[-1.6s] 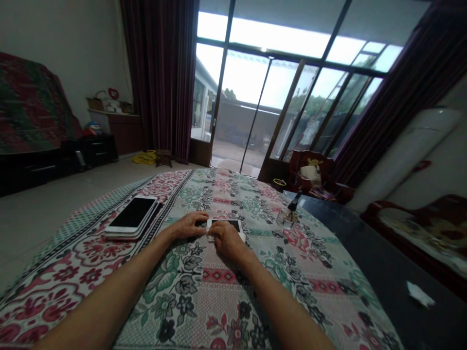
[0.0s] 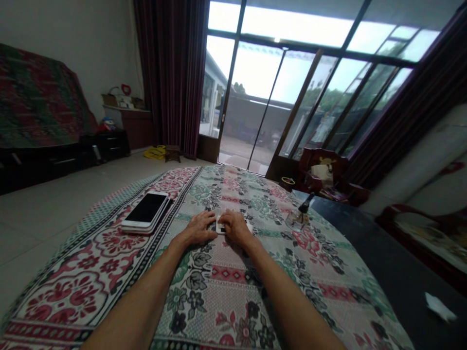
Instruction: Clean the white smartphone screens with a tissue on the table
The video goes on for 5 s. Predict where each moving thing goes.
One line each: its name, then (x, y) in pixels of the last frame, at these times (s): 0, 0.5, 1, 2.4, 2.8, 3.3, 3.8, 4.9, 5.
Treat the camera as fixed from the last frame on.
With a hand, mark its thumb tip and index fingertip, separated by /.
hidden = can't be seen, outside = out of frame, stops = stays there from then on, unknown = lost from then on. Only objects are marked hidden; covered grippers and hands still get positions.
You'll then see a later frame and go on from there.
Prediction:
white tissue: (250, 228) (253, 234) (250, 229) (252, 238) (251, 235) (268, 238) (251, 236) (256, 243) (261, 243)
right hand: (227, 224)/(217, 225) (228, 233)/(218, 234) (227, 225)/(218, 226) (226, 236)/(217, 236) (225, 229)/(218, 229) (248, 223)/(242, 224) (225, 227)/(222, 227) (230, 230)/(226, 232) (236, 228)/(231, 229)

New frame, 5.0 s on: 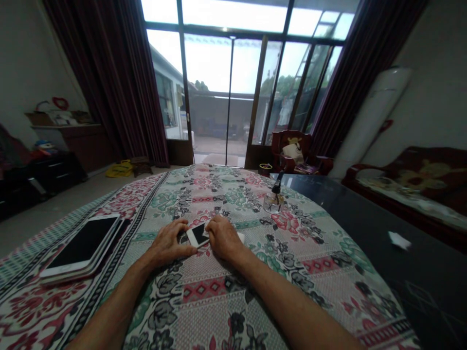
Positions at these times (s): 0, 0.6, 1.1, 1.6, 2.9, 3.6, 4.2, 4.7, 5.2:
small white smartphone: (207, 230) (208, 229) (207, 230) (208, 228) (209, 229) (205, 231) (207, 230) (199, 224) (198, 217)
white tissue: (240, 237) (237, 241) (252, 238) (235, 245) (230, 235) (248, 233) (239, 238) (243, 257) (234, 261)
left hand: (194, 248)/(191, 232) (194, 248)/(191, 232) (194, 248)/(190, 232) (193, 248)/(190, 232) (194, 248)/(191, 232) (194, 248)/(191, 232) (196, 248)/(195, 227) (195, 239)/(188, 228) (194, 228)/(187, 223)
right hand: (211, 230)/(206, 232) (204, 237)/(202, 239) (226, 224)/(222, 226) (203, 242)/(201, 243) (200, 244)/(196, 242) (222, 228)/(217, 228) (208, 243)/(204, 236) (224, 237)/(222, 240) (206, 229)/(201, 228)

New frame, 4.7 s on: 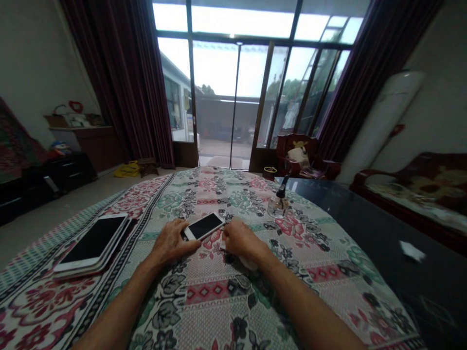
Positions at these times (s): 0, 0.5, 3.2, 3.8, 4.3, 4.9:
small white smartphone: (204, 227) (203, 219) (259, 213) stops
large white smartphone: (94, 240) (94, 240) (94, 240) (94, 240) (103, 234) (171, 231)
white tissue: (247, 262) (237, 265) stops
left hand: (199, 241)/(193, 230) (198, 229)/(192, 225) (253, 228)/(250, 221) (134, 225)/(130, 214) (105, 245)/(94, 239) (173, 242)/(164, 230)
right hand: (228, 240)/(226, 243) (210, 232)/(205, 230) unknown

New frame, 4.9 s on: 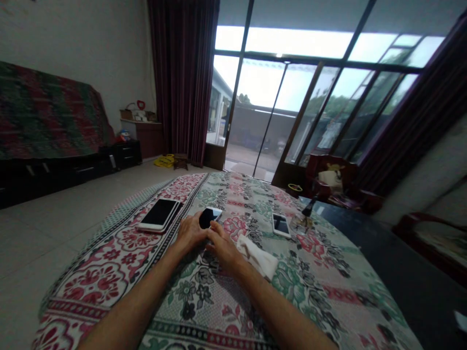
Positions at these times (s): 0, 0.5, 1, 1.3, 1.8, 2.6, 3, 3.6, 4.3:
large white smartphone: (209, 219) (233, 227) (233, 229) (240, 231) (241, 229) (239, 234) stops
white tissue: (258, 257) (244, 245) (255, 236) (253, 230) (239, 237) (265, 232) (238, 231) (265, 232) (242, 221)
left hand: (209, 227)/(203, 216) (231, 239)/(230, 220) (231, 246)/(227, 226) (237, 249)/(233, 228) (239, 249)/(234, 228) (241, 249)/(235, 229) (241, 248)/(235, 230) (242, 248)/(235, 230) (232, 243)/(235, 233)
right hand: (208, 230)/(208, 220) (244, 250)/(240, 243) (258, 235)/(251, 233) (256, 233)/(250, 228) (242, 243)/(237, 247) (242, 222)/(237, 225) (245, 235)/(235, 233) (244, 227)/(235, 227) (247, 221)/(240, 218)

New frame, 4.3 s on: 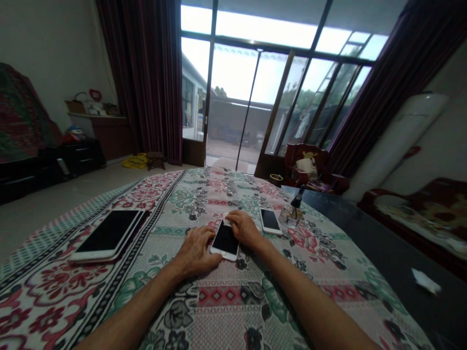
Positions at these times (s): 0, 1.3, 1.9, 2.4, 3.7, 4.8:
white tissue: (227, 223) (228, 219) (219, 246) (228, 219) hidden hidden
left hand: (216, 253)/(219, 240) (212, 251)/(216, 243) (212, 253)/(213, 242) (211, 252)/(217, 240) (216, 271)/(219, 233) (217, 271)/(220, 232)
right hand: (233, 222)/(224, 220) (233, 219)/(226, 218) (224, 243)/(215, 244) (234, 219)/(226, 217) (224, 217)/(219, 221) (228, 219)/(223, 219)

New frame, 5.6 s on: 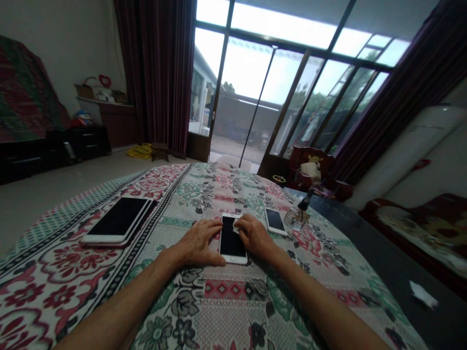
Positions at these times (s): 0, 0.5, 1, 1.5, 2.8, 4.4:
white tissue: (236, 227) (237, 222) (241, 240) (239, 218) (236, 218) hidden
right hand: (241, 229)/(233, 228) (242, 223)/(235, 223) (247, 245)/(239, 246) (242, 218)/(236, 219) (239, 219)/(233, 218) unknown

